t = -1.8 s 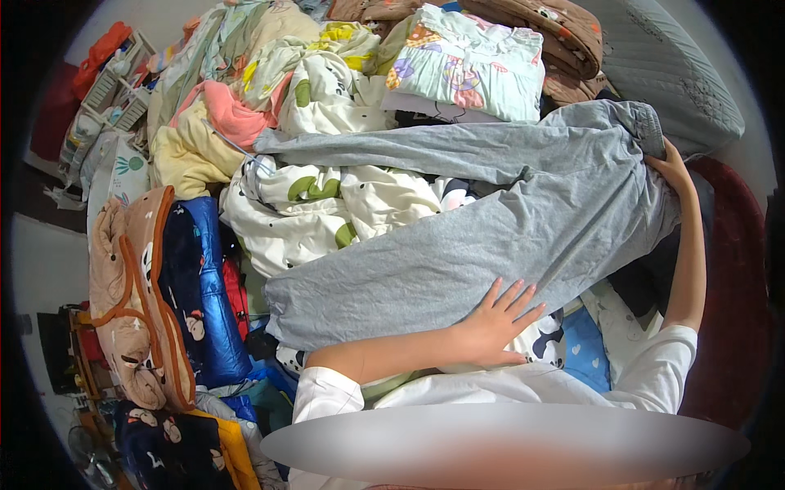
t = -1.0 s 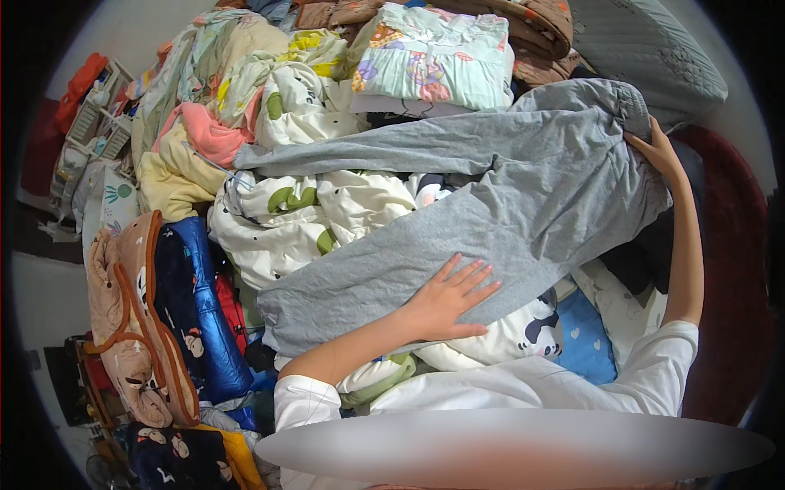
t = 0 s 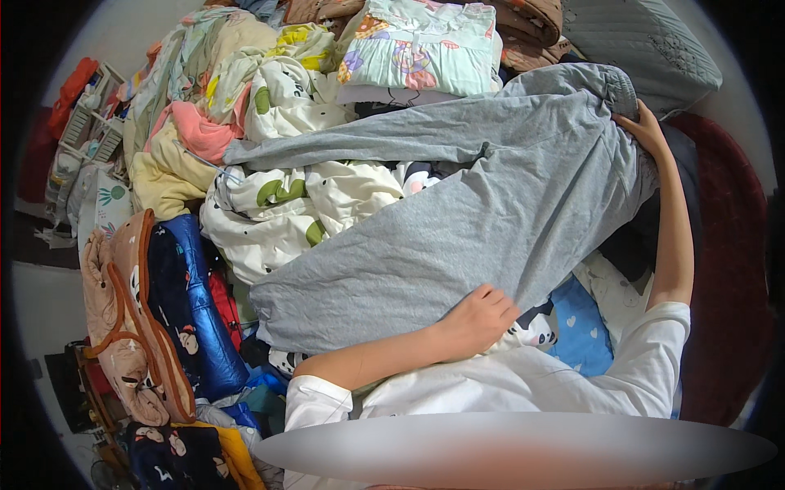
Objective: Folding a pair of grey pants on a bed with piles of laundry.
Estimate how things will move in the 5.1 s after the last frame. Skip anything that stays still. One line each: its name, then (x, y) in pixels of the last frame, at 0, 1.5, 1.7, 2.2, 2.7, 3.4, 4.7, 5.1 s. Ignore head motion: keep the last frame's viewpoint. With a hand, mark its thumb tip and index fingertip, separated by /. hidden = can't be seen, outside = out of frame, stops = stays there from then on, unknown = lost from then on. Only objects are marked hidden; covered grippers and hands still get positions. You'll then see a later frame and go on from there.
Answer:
grey sweatpants: (466, 208) (459, 210) (458, 207) (456, 210) (445, 211) (457, 203) (466, 229) (462, 229)
left hand: (505, 331)/(512, 313) (602, 257)/(608, 248) (540, 301)/(554, 265) (296, 349)/(273, 323) (299, 360)/(287, 326) (276, 158)/(278, 147) (285, 274)/(271, 258) (346, 228)/(338, 223)

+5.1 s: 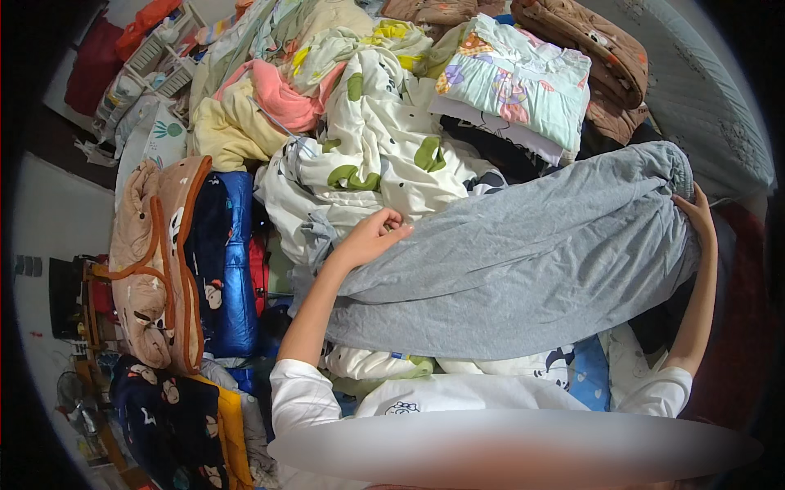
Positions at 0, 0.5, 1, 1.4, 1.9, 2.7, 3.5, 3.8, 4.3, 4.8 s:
grey sweatpants: (515, 263) (514, 249) (513, 277) (507, 277) (497, 281) (491, 279) (489, 279) (500, 280) (510, 275) (541, 275)
left hand: (409, 232)/(402, 224) (392, 179)/(381, 187) (423, 359)/(433, 353) (429, 370)/(445, 329) (303, 279)/(311, 284) (294, 318)/(289, 317) (290, 311)/(276, 302) (306, 308)/(289, 303) (558, 218)/(544, 199) (621, 175)/(627, 170)
right hand: (676, 196)/(679, 179) (675, 195)/(679, 178) (675, 197)/(679, 178) (674, 197)/(678, 177) (677, 194)/(680, 177) (678, 194)/(679, 177) (678, 193)/(680, 177) (677, 195)/(684, 177) (674, 188)/(682, 194) (684, 173)/(681, 178)

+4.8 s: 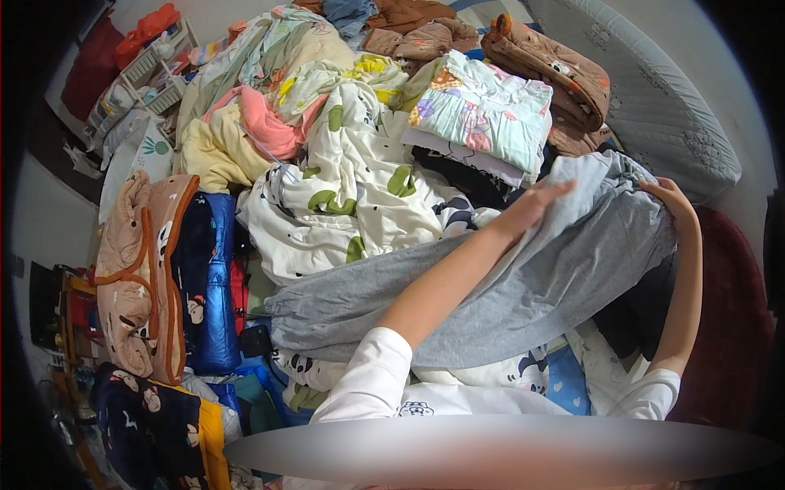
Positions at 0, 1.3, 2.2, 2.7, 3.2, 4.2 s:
grey sweatpants: (509, 288) (440, 291) (434, 291) (481, 280) (495, 268) (499, 269)
left hand: (575, 187)/(583, 184) (430, 264)/(426, 232) (509, 272)/(496, 219) (566, 358)/(608, 301) (495, 330)/(506, 294) (596, 305)/(597, 277)
right hand: (643, 182)/(640, 188) (491, 211)/(475, 189) (506, 279)/(520, 224) (634, 243)/(624, 223) (701, 200)/(694, 187) (672, 195)/(665, 184)

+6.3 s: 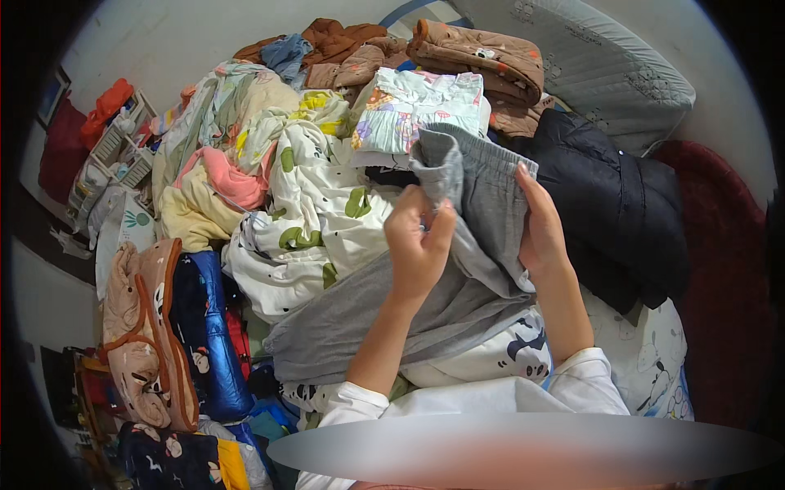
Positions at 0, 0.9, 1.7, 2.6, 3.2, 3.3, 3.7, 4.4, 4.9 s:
grey sweatpants: (448, 276) (385, 293) (385, 292) (370, 297) (441, 275) (442, 272) (437, 260) (457, 263) (453, 266)
left hand: (448, 205)/(437, 219) (470, 212)/(454, 224) (480, 221)/(471, 214) (436, 212)/(419, 222) (480, 160)/(458, 100) (476, 151)/(450, 96) (531, 243)/(511, 220) (514, 297)/(527, 265) (407, 356)/(406, 335)
right hand: (522, 166)/(494, 167) (472, 208)/(459, 200) (483, 201)/(465, 218) (444, 223)/(435, 184) (462, 127)/(453, 126) (476, 113)/(464, 114) (578, 88)/(565, 86) (607, 149)/(597, 145) (609, 147)/(600, 143)

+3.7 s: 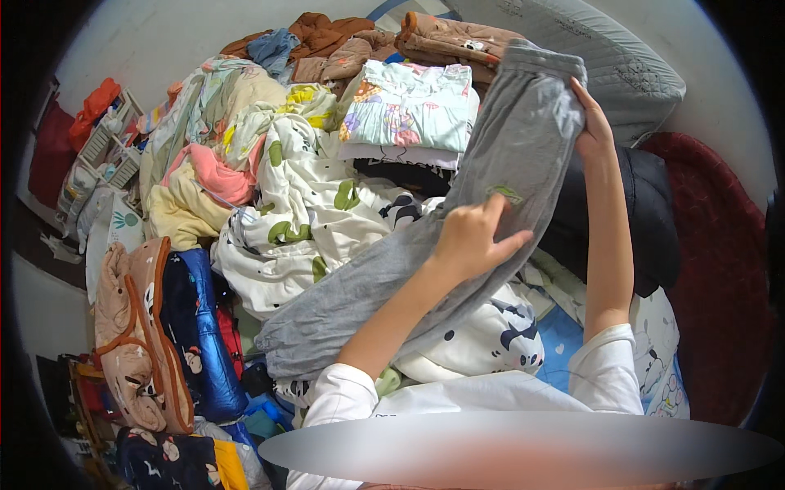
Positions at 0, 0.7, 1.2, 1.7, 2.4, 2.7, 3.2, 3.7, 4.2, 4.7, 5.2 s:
grey sweatpants: (429, 251) (448, 255) (445, 258) (440, 271) (441, 270) (441, 274) (454, 268) (458, 265) (456, 266) (462, 269) (452, 278)
left hand: (524, 233)/(503, 211) (507, 288)/(519, 256) (400, 349)/(399, 327) (401, 363)/(404, 348) (375, 364)/(372, 360) (387, 377)/(389, 368) (400, 380)/(400, 356) (499, 354)/(511, 302) (516, 356)/(519, 309) (410, 385)/(411, 342) (281, 320)/(276, 324)
right hand: (570, 81)/(557, 79) (598, 141)/(589, 137) (601, 139)/(591, 135) (613, 141)/(602, 137) (630, 158)/(619, 153) (630, 158)/(620, 153) (643, 166)/(631, 159) (649, 166)/(638, 158) (651, 159)/(636, 145) (671, 171)/(660, 160) (660, 177)/(649, 167)

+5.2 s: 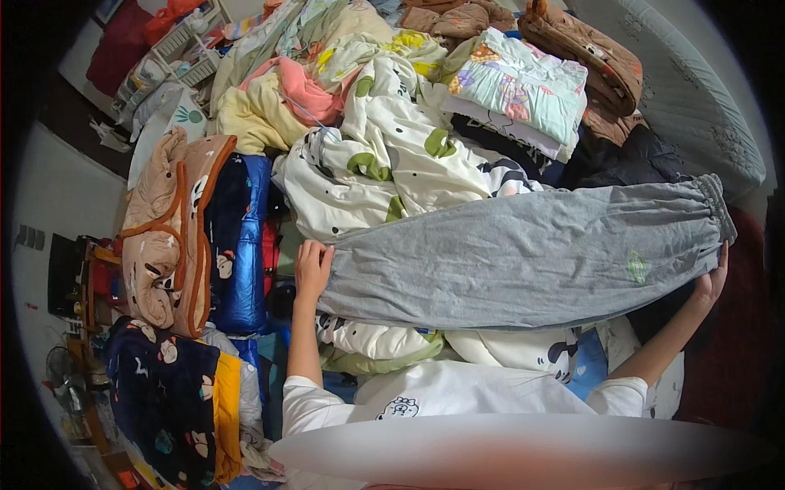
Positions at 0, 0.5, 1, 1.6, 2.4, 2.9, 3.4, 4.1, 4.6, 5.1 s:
left hand: (331, 249)/(324, 251) (321, 232)/(312, 238) (431, 325)/(416, 274) (326, 311)/(343, 318) (320, 303)/(321, 304) (362, 300)/(337, 279) (443, 317)/(456, 299) (474, 345)/(501, 318) (407, 358)/(390, 314) (312, 299)/(326, 299)

